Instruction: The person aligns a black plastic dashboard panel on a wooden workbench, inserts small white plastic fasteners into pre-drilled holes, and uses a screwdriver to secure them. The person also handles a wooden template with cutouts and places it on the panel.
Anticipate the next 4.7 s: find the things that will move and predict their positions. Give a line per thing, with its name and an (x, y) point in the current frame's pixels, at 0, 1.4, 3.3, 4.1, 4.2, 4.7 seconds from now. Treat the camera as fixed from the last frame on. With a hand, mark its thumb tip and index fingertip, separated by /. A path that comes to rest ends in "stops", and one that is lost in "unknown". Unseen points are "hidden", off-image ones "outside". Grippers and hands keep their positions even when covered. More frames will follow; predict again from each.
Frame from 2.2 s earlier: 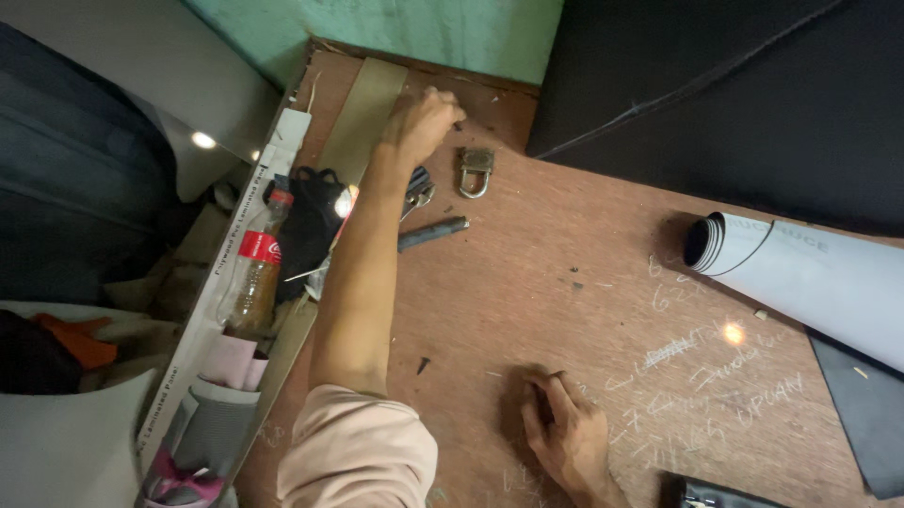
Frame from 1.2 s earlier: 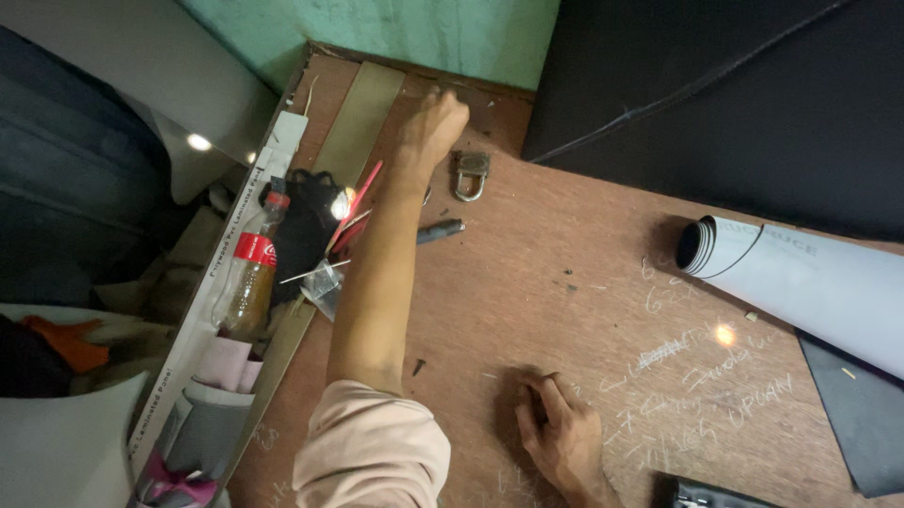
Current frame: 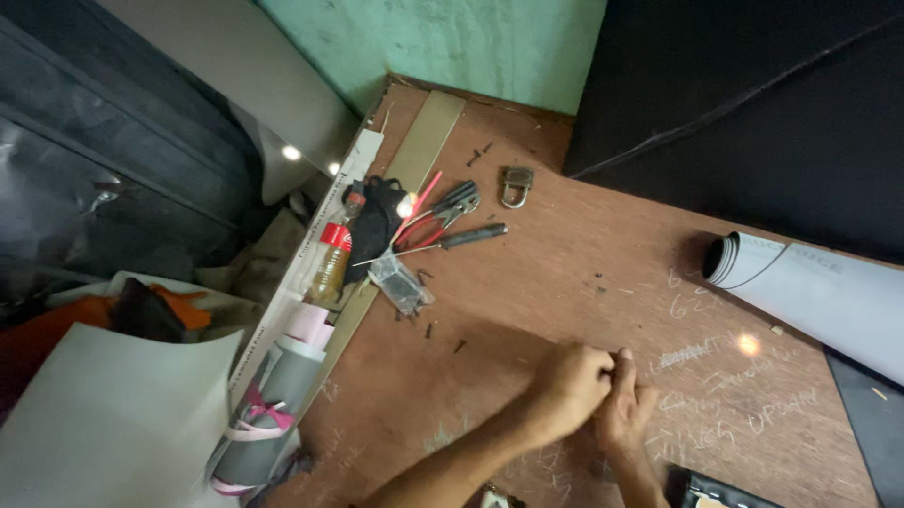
black-handled screwdriver: (444, 203) (444, 203) hidden outside outside outside
bunch of small black screws: (612, 363) (607, 438) outside outside stops
left hand: (612, 376)/(610, 383) (574, 418)/(569, 407) (647, 422)/(675, 408) outside outside outside
right hand: (627, 354)/(597, 370) (616, 408)/(597, 422) outside outside outside outside

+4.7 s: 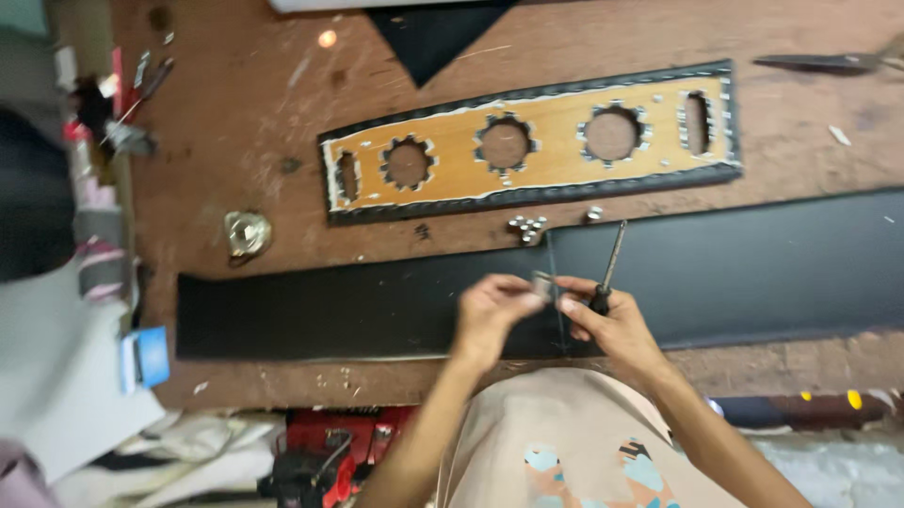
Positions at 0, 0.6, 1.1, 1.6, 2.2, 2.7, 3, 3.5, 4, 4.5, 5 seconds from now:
black-handled screwdriver: (609, 275) (580, 265) (557, 286) (549, 331) (553, 328) (551, 329) (568, 296) (583, 283) (548, 319) (551, 315) (571, 313)
silver cylindrical spacer: (542, 286) (537, 295) (520, 325) (531, 363) (529, 362) (520, 370) (522, 333) (417, 259) (433, 234) (467, 250) (526, 265)
single small black screw: hidden (419, 238) (476, 280) (507, 288) (512, 282) (515, 284) (544, 245) (545, 217) (476, 263) hidden hidden
left hand: (524, 293)/(519, 284) (421, 242)/(415, 239) (468, 281)/(468, 270) (496, 278)/(503, 268) (503, 281)/(503, 263) (519, 297)/(518, 263) (531, 351)/(528, 303) (411, 275)/(419, 233) (412, 255)/(432, 206) (453, 270)/(461, 214) (516, 285)/(523, 234)
right hand: (568, 304)/(558, 287) (540, 302)/(535, 287) (530, 330)/(523, 320) (538, 369)/(532, 357) (538, 369)/(531, 357) (533, 373)/(521, 363) (537, 342)/(532, 325) (573, 327)/(559, 309) (556, 346)/(537, 323) (558, 339)/(538, 316) (567, 335)/(543, 315)

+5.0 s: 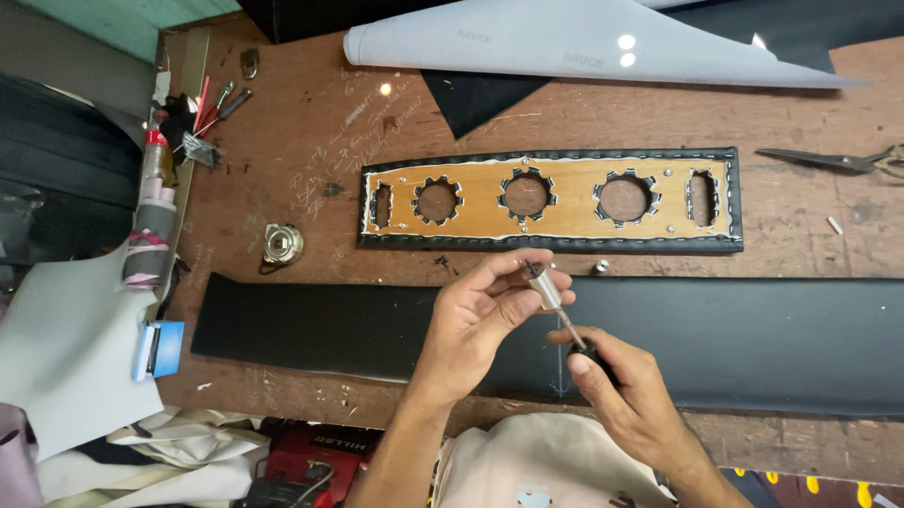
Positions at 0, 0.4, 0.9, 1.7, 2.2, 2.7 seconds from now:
black-handled screwdriver: (578, 339) (590, 349) (605, 347) (593, 301) (596, 302) (601, 304)
silver cylindrical spacer: (544, 288) (552, 290) (584, 328) (585, 308) (586, 306) (592, 308)
left hand: (534, 295)/(546, 258) (547, 298)/(548, 289) (578, 329)/(586, 329) (578, 313)/(590, 307) (578, 308)/(593, 305) (585, 311)/(598, 307)
right hand: (571, 359)/(553, 340) (590, 370)/(603, 353) (606, 354)/(614, 343) (597, 312)/(594, 297) (607, 314)/(599, 299) (612, 312)/(605, 301)

